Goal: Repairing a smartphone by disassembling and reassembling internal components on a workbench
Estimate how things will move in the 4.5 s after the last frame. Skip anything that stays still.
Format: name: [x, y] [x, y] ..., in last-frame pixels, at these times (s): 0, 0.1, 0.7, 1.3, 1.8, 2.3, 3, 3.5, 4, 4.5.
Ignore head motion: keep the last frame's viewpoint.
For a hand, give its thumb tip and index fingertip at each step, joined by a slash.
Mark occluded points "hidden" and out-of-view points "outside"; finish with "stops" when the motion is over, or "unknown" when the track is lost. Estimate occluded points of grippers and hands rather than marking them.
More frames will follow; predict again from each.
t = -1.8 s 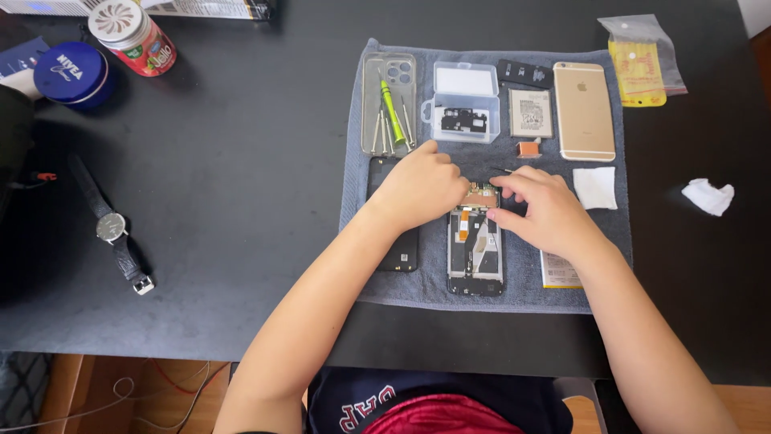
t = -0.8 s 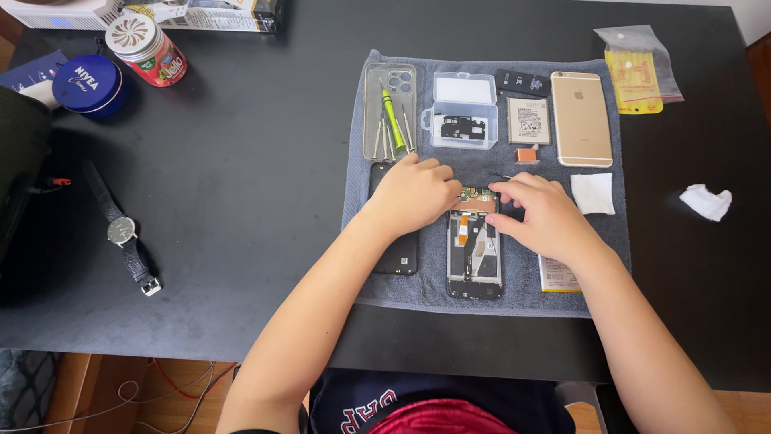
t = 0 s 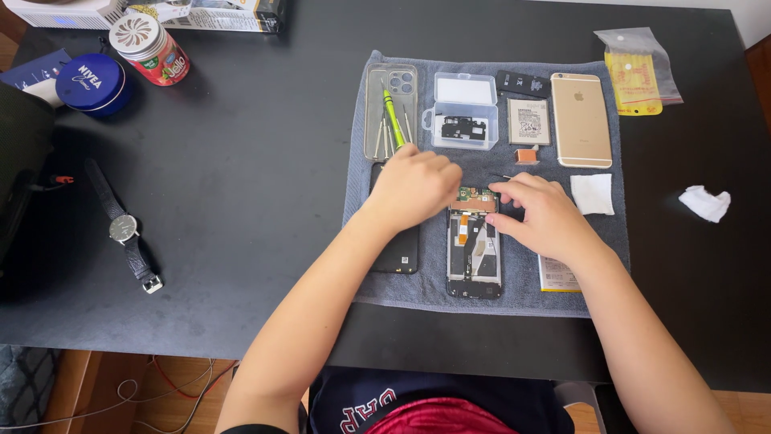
left hand: [461, 181]/[448, 185] [450, 170]/[438, 173] [432, 172]/[426, 180] [432, 174]/[426, 175] [450, 189]/[444, 188] [449, 201]/[441, 200] [449, 199]/[442, 200] [451, 200]/[444, 200] [451, 200]/[441, 206] [451, 199]/[439, 208]
right hand: [494, 221]/[491, 192] [495, 220]/[491, 191] [495, 221]/[492, 193] [495, 220]/[492, 193] [494, 213]/[491, 191] [493, 198]/[489, 189] [484, 196]/[487, 195] stops

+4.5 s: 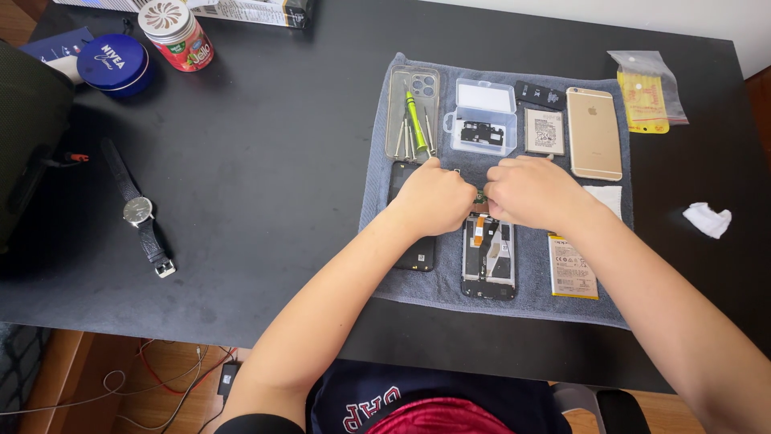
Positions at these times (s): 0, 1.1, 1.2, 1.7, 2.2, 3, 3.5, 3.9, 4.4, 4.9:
left hand: [466, 201]/[454, 210] [465, 203]/[456, 209] [464, 197]/[456, 202] [448, 186]/[445, 187] [450, 187]/[447, 189] [439, 176]/[437, 179] [445, 180]/[445, 177] [448, 181]/[447, 177] stops
right hand: [493, 202]/[505, 201] [495, 201]/[502, 200] [495, 194]/[501, 198] [499, 197]/[501, 197] [501, 193]/[503, 198] [467, 181]/[474, 176] [472, 185]/[471, 172] [474, 177]/[471, 176] [472, 171]/[470, 171] [502, 172]/[493, 174]

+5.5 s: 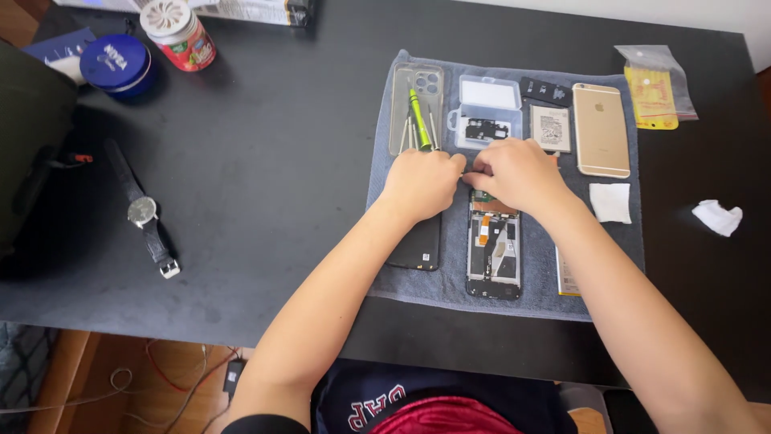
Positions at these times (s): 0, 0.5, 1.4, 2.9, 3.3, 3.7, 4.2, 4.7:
left hand: [447, 180]/[448, 174] [457, 175]/[455, 172] [454, 173]/[450, 170] [475, 203]/[475, 187] [477, 215]/[479, 190] [477, 216]/[478, 191] [476, 211]/[475, 199] [480, 211]/[475, 201]
right hand: [472, 179]/[479, 173] [475, 170]/[477, 172] [476, 176]/[470, 168] [522, 220]/[515, 197] [515, 221]/[514, 191] [513, 219]/[512, 192] [514, 215]/[511, 196] [514, 212]/[513, 202]

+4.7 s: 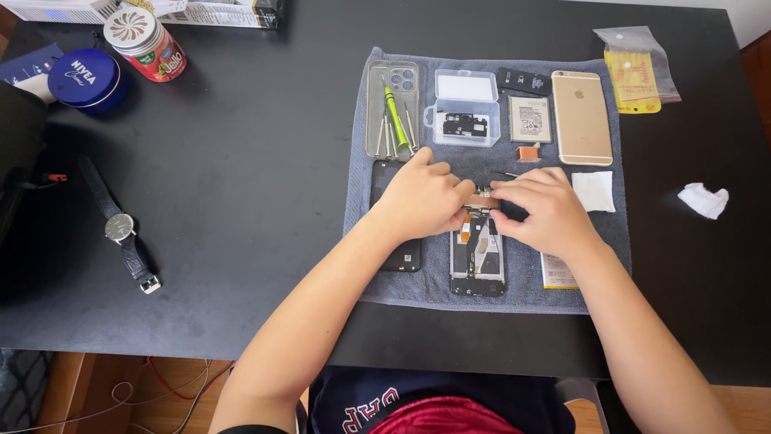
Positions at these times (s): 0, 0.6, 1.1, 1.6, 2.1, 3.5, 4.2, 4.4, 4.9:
green motherboard with copper shield: [481, 199] [482, 194] [482, 187] [488, 187] [492, 190] [476, 161] [470, 162] stops
small black screwdriver: [510, 174] [510, 174] [510, 174] [510, 174] hidden hidden [518, 174] [531, 181] [543, 186]
left hand: [460, 209]/[454, 198] [464, 198]/[453, 195] [471, 190]/[465, 165] [481, 207]/[473, 178] [479, 207]/[486, 172] [435, 157]/[423, 162] [433, 156]/[419, 165] stops
right hand: [494, 208]/[493, 198] [503, 201]/[499, 201] [509, 188]/[507, 191] [515, 187]/[513, 194] [498, 202]/[511, 169] [493, 181]/[493, 150] [523, 178]/[519, 178] [536, 181]/[535, 188] [548, 191]/[541, 184]

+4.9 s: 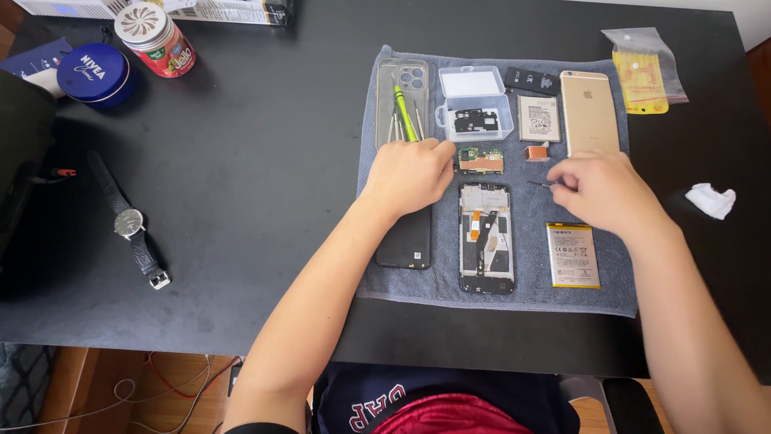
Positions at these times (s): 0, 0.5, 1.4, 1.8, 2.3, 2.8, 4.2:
small black screwdriver: [553, 184] [581, 193] [581, 193] [581, 193] [561, 189] [567, 189] [565, 159]
left hand: [444, 159]/[432, 166] [460, 205]/[460, 195] [450, 209]/[456, 199] [450, 220]/[448, 207] [445, 221]/[436, 213] [469, 262]/[494, 201] [478, 262]/[475, 208]
right hand: [557, 190]/[550, 183] [506, 216]/[501, 204] [506, 207]/[499, 202] [510, 207]/[503, 197] [552, 200]/[549, 187] [539, 235]/[568, 203] [568, 168]/[561, 163]

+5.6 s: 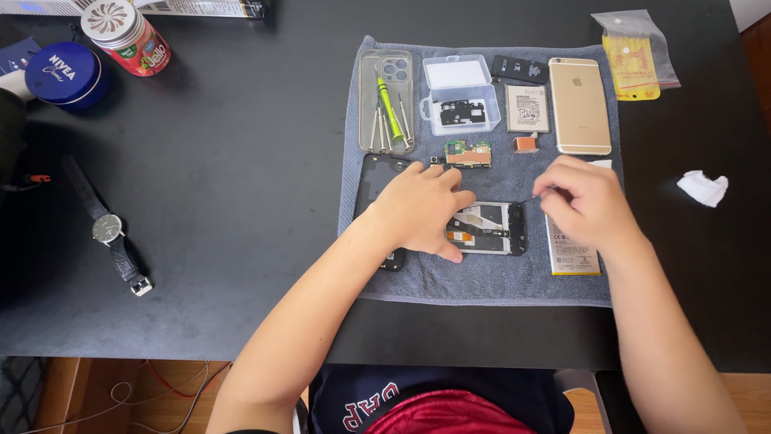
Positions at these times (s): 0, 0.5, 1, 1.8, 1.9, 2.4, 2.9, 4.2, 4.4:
small black screwdriver: [540, 197] [536, 197] [535, 197] [515, 198] [516, 199] [519, 198] [521, 196] [522, 188] [521, 189]
right hand: [550, 193]/[538, 198] [544, 192]/[532, 197] [544, 193]/[531, 197] [520, 186]/[515, 191] [520, 187]/[509, 185] [523, 189]/[507, 183] [529, 196]/[511, 189] [521, 192]/[510, 176] [525, 188]/[516, 179]

